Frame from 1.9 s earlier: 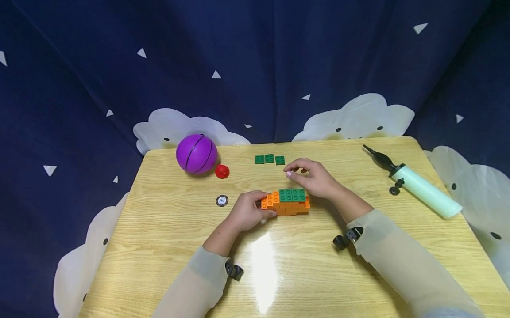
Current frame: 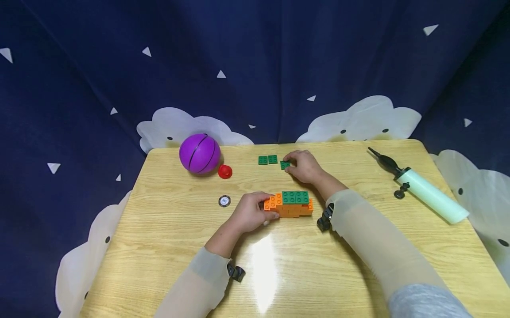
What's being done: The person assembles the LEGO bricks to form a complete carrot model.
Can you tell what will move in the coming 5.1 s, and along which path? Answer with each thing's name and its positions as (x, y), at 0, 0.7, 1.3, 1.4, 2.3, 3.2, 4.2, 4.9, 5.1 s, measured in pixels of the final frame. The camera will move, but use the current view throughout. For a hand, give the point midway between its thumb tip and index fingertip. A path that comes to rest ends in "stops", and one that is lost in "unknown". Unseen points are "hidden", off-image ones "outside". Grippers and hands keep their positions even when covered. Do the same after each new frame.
small green LEGO brick: (285, 164) (289, 165) (286, 170) (285, 171) (278, 184) (276, 197) stops
right hand: (287, 164) (289, 165) (287, 170) (285, 171) (279, 184) (277, 198) (278, 198) (280, 186) (280, 182)

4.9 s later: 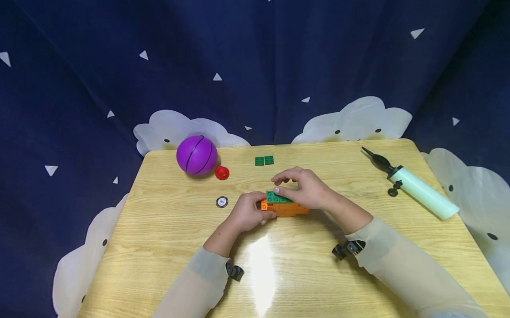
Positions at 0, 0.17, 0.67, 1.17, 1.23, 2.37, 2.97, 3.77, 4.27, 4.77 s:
small green LEGO brick: (269, 160) (269, 160) (269, 160) (269, 160) (269, 160) (271, 164) (281, 173) (287, 175) (295, 175) (300, 185)
right hand: (276, 186) (277, 181) (278, 169) (277, 164) (277, 164) (275, 167) (285, 174) (288, 175) (296, 175) (302, 185)

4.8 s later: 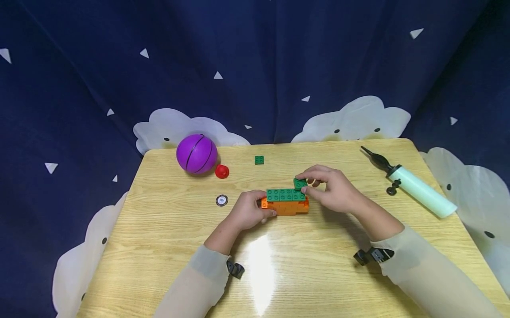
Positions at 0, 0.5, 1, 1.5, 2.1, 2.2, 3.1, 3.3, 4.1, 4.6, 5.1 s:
small green LEGO brick: (300, 184) (305, 191) stops
left hand: (277, 206) (277, 206) (277, 206) (277, 206) (277, 206) (277, 206) (271, 204) (267, 203) (264, 177) (261, 164) (262, 159)
right hand: (302, 184) (305, 191) (307, 194) (306, 194) (305, 193) (305, 196) (313, 208) stops

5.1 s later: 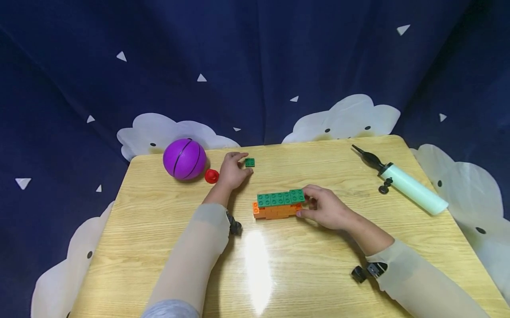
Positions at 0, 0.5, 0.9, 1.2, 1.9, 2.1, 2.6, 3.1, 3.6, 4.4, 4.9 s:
small green LEGO brick: (249, 163) (250, 165) (246, 168) (245, 170) (248, 175) (246, 178) (248, 186) (253, 193) stops
left hand: (252, 162) (252, 165) (249, 169) (248, 170) (251, 175) (250, 178) (252, 186) (257, 193) (262, 195) stops

